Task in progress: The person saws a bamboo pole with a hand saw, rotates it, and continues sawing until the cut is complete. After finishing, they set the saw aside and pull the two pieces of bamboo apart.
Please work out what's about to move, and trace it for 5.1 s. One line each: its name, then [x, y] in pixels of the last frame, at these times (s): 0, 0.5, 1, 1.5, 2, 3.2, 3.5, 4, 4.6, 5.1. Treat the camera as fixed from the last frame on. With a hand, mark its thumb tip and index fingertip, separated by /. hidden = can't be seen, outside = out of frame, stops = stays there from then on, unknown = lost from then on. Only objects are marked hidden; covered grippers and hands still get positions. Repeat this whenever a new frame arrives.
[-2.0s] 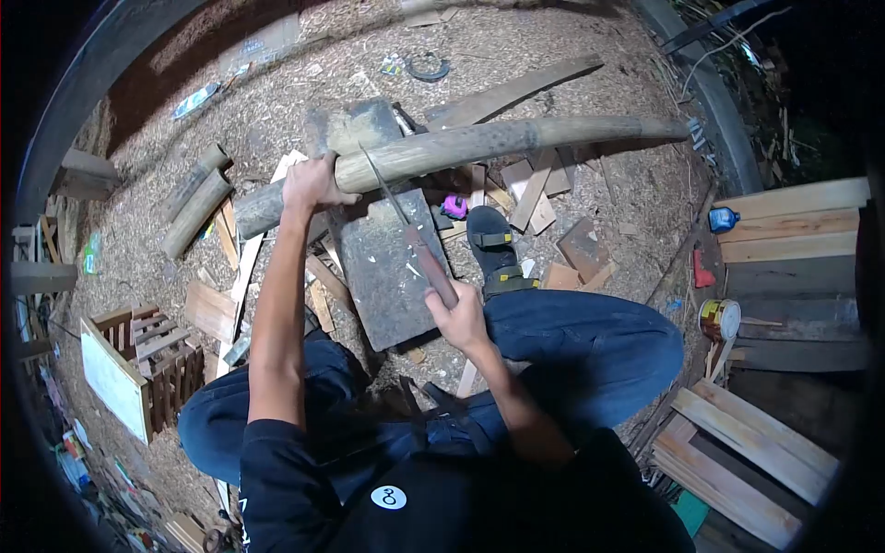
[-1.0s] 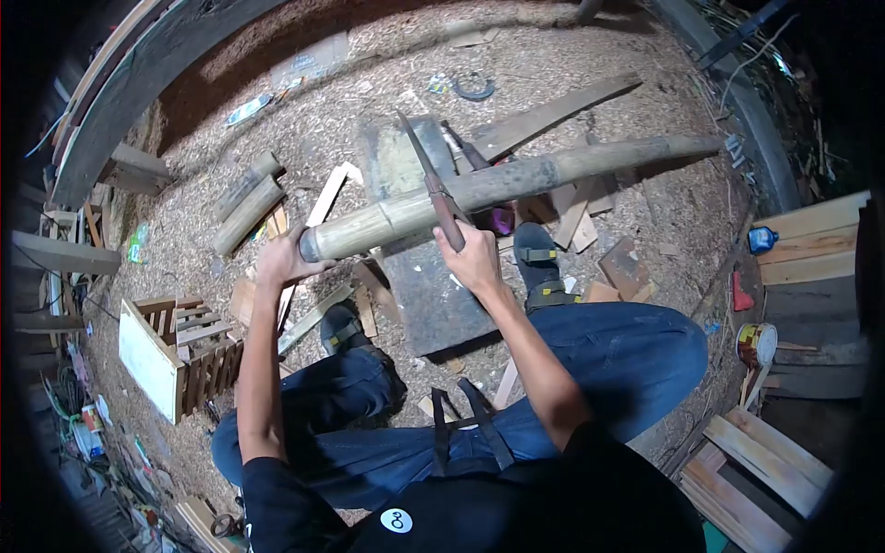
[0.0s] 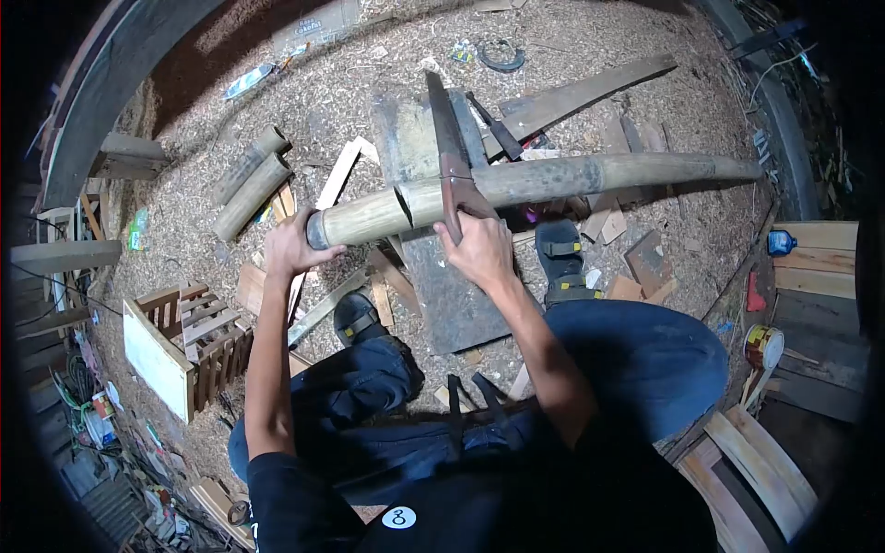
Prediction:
long bamboo pole: [521, 182] [529, 181] [534, 183] [529, 220] [515, 216] [506, 199] [493, 184] [511, 185] [502, 170] [516, 179]
hand saw with brown handle: [451, 163] [453, 163] [444, 194] [439, 223] [436, 230] [427, 231] [419, 208] [439, 267] [427, 214] [437, 252]
left hand: [343, 252]/[311, 209] [363, 247]/[346, 198] [380, 230]/[357, 169] [403, 260]/[379, 213] [381, 260]/[343, 213] [401, 267]/[372, 225] [399, 251]/[372, 207] [397, 247]/[367, 206] [397, 231]/[367, 193] [399, 243]/[372, 198]
right hand: [439, 227]/[450, 228] [455, 233]/[467, 232] [445, 262]/[457, 278] [443, 293]/[456, 308] [441, 304]/[447, 321] [445, 296]/[456, 311] [435, 277]/[446, 293] [453, 341]/[460, 351] [459, 275]/[461, 284] [449, 324]/[457, 334]

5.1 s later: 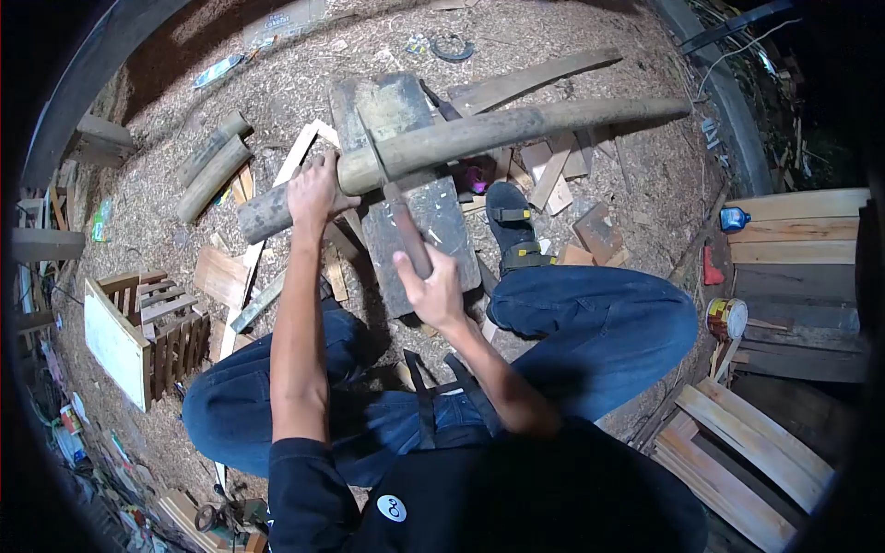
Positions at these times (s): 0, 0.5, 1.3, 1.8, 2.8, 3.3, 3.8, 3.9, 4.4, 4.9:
hand saw with brown handle: [387, 181] [409, 147] [373, 152] [371, 149] [386, 153] [408, 148] [384, 142] [381, 139] [379, 145] [409, 204]
left hand: [352, 200]/[329, 157] [357, 195]/[330, 152] [354, 196]/[326, 158] [352, 199]/[329, 157] [365, 203]/[345, 163] [360, 203]/[343, 155] [357, 190]/[338, 143] [356, 192]/[336, 144] [359, 198]/[337, 144] [360, 184]/[338, 145]
right hand: [400, 248]/[408, 265] [427, 228]/[431, 245] [388, 211]/[393, 227] [380, 208]/[386, 224] [412, 212]/[419, 237] [417, 207]/[421, 227] [393, 197]/[396, 218] [388, 193]/[393, 209] [388, 201]/[394, 220] [425, 285]/[431, 298]

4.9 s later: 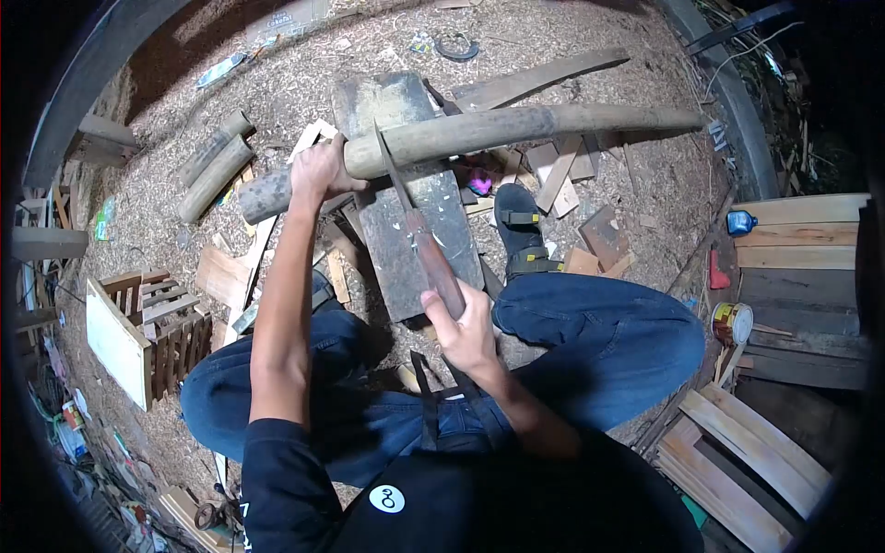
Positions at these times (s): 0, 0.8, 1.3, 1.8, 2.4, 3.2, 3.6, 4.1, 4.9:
long bamboo pole: [467, 133] [470, 131] [469, 137] [461, 136] [468, 135] [474, 136] [480, 137] [496, 136] [468, 132]
hand saw with brown handle: [409, 209] [369, 225] [384, 150] [385, 153] [413, 236] [417, 219] [407, 238] [468, 165] [382, 148]
left hand: [361, 186]/[339, 146] [354, 180]/[335, 136] [361, 193]/[337, 139] [360, 193]/[341, 146] [357, 193]/[340, 152] [361, 192]/[341, 143] [361, 187]/[342, 144] [360, 181]/[337, 145] [352, 185]/[321, 144]
right hand: [424, 293]/[431, 305] [392, 349]/[406, 344] [396, 198]/[396, 218] [389, 221]/[396, 240] [424, 323]/[432, 335] [436, 304]/[443, 318] [401, 330]/[405, 343] [471, 311]/[469, 318] [375, 217]/[382, 239]

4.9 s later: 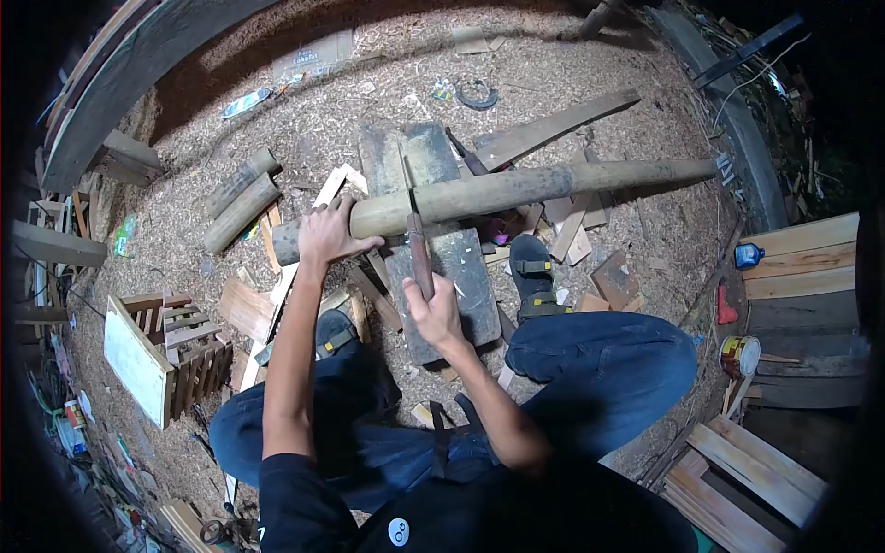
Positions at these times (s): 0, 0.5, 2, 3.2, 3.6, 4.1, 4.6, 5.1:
long bamboo pole: [491, 192] [498, 195] [516, 214] [504, 206] [498, 201] [493, 197] [509, 189] [512, 201]
hand saw with brown handle: [413, 212] [446, 296] [478, 358] [428, 231] [421, 205] [421, 204] [452, 322] [439, 251]
left hand: [382, 240]/[352, 198] [383, 241]/[351, 198] [370, 240]/[357, 219] [386, 255]/[360, 209] [393, 250]/[371, 204] [393, 240]/[383, 196] [393, 225]/[376, 180] [406, 247]/[380, 201]
right hand: [407, 277]/[412, 296] [453, 373]/[459, 385] [478, 401]/[468, 406] [425, 298]/[428, 312] [411, 261]/[419, 283] [415, 272]/[419, 287] [451, 403]/[457, 413] [446, 317]/[447, 321]

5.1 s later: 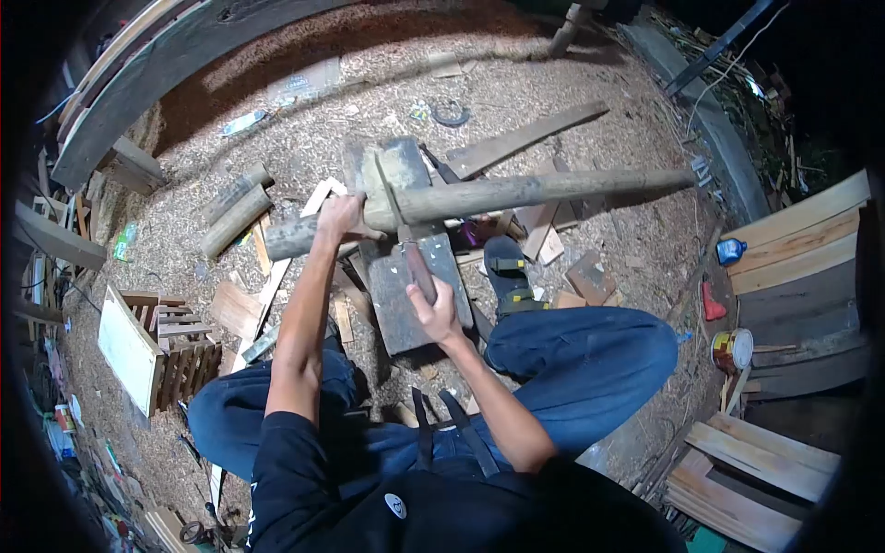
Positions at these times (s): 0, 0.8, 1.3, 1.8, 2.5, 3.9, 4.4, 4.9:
long bamboo pole: [476, 196] [455, 190] [459, 191] [461, 191] [476, 206] stops
hand saw with brown handle: [401, 224] [387, 198] [392, 207] [392, 211] [387, 165] [369, 175] stops
left hand: [380, 240]/[358, 201] [368, 236]/[358, 194] [367, 236]/[359, 192] [370, 239]/[360, 193] [356, 255]/[353, 212] [326, 257]/[325, 217] [324, 250]/[327, 203] [332, 258]/[327, 207]
right hand: [410, 286]/[413, 293] [383, 243]/[389, 265] [396, 246]/[404, 269] [381, 260]/[386, 271] [386, 226]/[401, 237] [406, 251]/[405, 203] [402, 246]/[408, 203] [402, 243]/[413, 203]

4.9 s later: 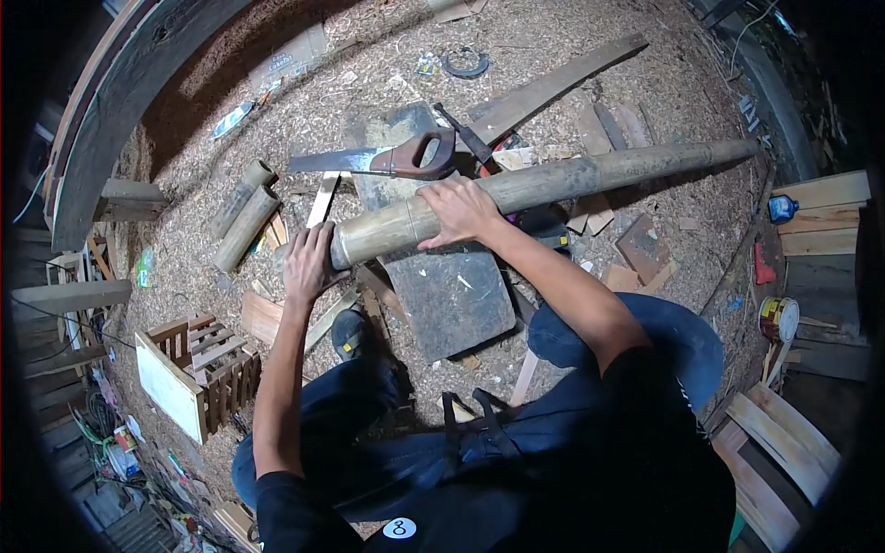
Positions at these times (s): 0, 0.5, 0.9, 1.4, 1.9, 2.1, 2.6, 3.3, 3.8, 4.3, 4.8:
long bamboo pole: [512, 191] [512, 192] [516, 191] [518, 196] [511, 206] [497, 214] [504, 204] [495, 193] [512, 182] [498, 192] [488, 183]
hand saw with brown handle: [378, 160] [378, 160] [378, 160] [378, 160] [378, 160] [378, 160] [378, 160] [374, 161] [374, 152] [436, 246] [417, 236]
left hand: [348, 272]/[328, 220] [339, 268]/[325, 216] [341, 266]/[326, 215] [337, 260]/[323, 220] [344, 276]/[314, 233] [331, 257]/[304, 238] [356, 271]/[321, 223] [352, 266]/[315, 227] [360, 276]/[320, 240] [391, 267]/[358, 221] [393, 256]/[364, 209]
right hand: [425, 247]/[432, 195] [421, 248]/[429, 191] [421, 248]/[433, 192] [422, 251]/[424, 193] [437, 253]/[425, 198] [437, 257]/[423, 207] [432, 247]/[416, 197] [418, 179]/[424, 152] [402, 174]/[410, 158] [450, 331]/[459, 325] [428, 318]/[442, 306]

